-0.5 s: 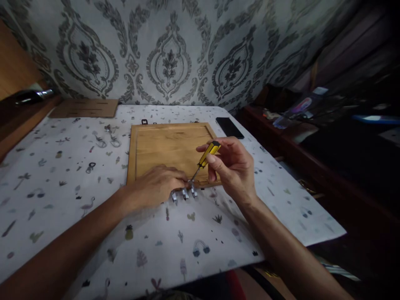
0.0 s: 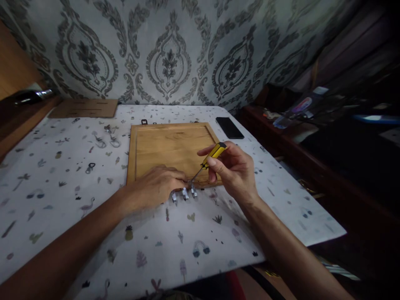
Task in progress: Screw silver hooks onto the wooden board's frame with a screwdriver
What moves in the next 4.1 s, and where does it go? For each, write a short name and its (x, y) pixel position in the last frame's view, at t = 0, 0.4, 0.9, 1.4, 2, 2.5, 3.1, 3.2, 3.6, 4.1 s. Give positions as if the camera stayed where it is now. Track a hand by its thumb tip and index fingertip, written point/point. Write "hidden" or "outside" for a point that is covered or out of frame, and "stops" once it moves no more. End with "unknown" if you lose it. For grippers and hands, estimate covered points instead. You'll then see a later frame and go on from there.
right hand: (204, 157)/(210, 156) (205, 155)/(201, 147) (206, 156)/(202, 148) (206, 157)/(201, 149) (205, 159)/(205, 154) (206, 159)/(208, 157) (211, 153)/(213, 157) (209, 154)/(212, 157) (206, 156)/(208, 159) (203, 160)/(205, 164)

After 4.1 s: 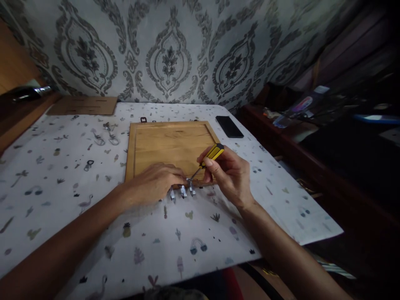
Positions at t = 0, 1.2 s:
left hand: (179, 187)/(184, 194) (66, 166)/(75, 165)

